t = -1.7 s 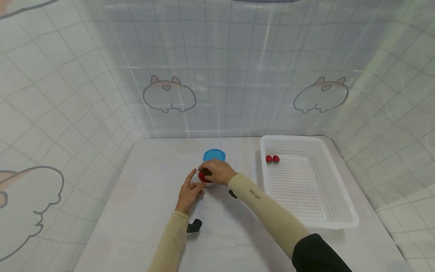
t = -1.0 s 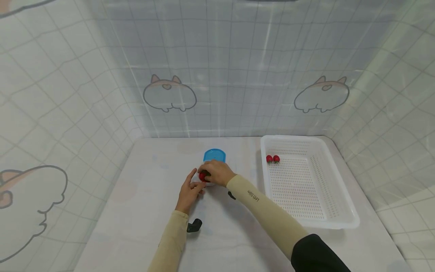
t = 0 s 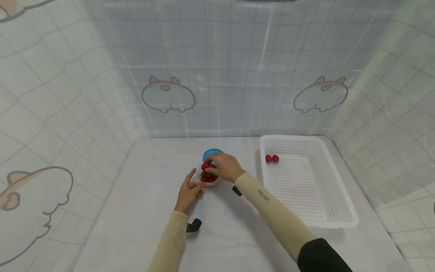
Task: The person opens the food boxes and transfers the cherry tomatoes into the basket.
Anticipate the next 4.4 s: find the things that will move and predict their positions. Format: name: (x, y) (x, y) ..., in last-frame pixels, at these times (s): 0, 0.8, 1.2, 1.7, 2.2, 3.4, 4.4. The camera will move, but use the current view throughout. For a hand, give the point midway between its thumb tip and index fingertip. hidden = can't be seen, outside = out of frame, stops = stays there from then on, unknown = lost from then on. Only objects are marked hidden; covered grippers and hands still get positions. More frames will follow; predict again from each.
red cherry tomato: (205, 166) (218, 155) (226, 152) (238, 147) (250, 142) (277, 145) (281, 156)
right hand: (199, 168) (212, 157) (220, 154) (232, 149) (245, 145) (273, 147) (278, 157)

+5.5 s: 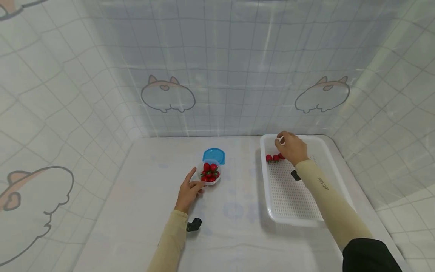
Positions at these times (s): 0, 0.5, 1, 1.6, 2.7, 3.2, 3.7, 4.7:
right hand: (273, 140) (261, 139) (251, 140) (235, 145) (214, 158) (207, 166) stops

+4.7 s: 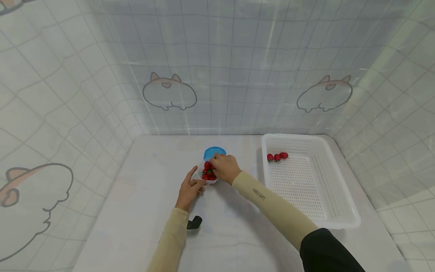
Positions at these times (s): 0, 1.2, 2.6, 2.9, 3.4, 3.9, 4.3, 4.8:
red cherry tomato: (213, 165) (212, 161) (234, 147) (243, 144) (260, 141) (275, 139) (284, 142) (290, 146)
right hand: (206, 167) (203, 162) (226, 147) (237, 144) (253, 141) (269, 139) (279, 141) (285, 146)

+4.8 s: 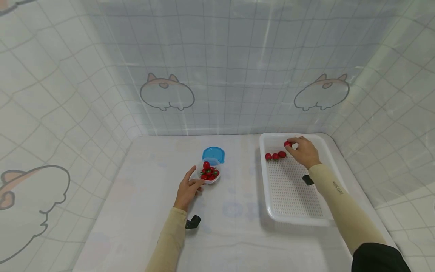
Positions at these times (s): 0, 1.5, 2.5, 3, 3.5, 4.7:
red cherry tomato: (288, 144) (289, 154) stops
right hand: (282, 145) (285, 155) (276, 140) (257, 136) (240, 137) (217, 147)

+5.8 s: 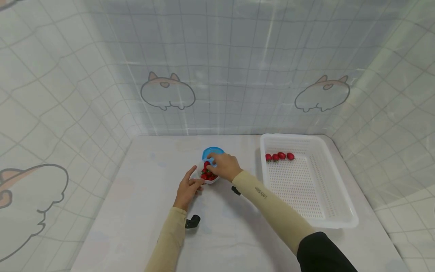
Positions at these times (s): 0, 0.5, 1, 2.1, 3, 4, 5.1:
red cherry tomato: (207, 165) (207, 165) (207, 164) (209, 158) (220, 152) (245, 144) (278, 142)
right hand: (201, 164) (199, 165) (198, 165) (201, 160) (213, 153) (239, 144) (273, 142)

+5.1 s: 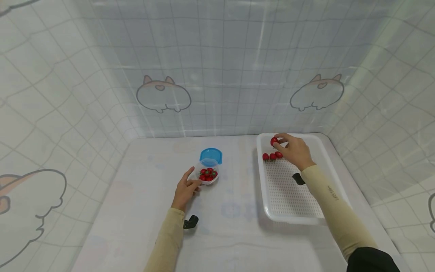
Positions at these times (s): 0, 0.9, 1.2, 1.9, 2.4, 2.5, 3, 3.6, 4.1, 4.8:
red cherry tomato: (274, 141) (291, 147) (292, 148) (293, 154) stops
right hand: (269, 141) (287, 147) (288, 149) (289, 155) (290, 150) (289, 148) (272, 142) (246, 147) (225, 153) (211, 162)

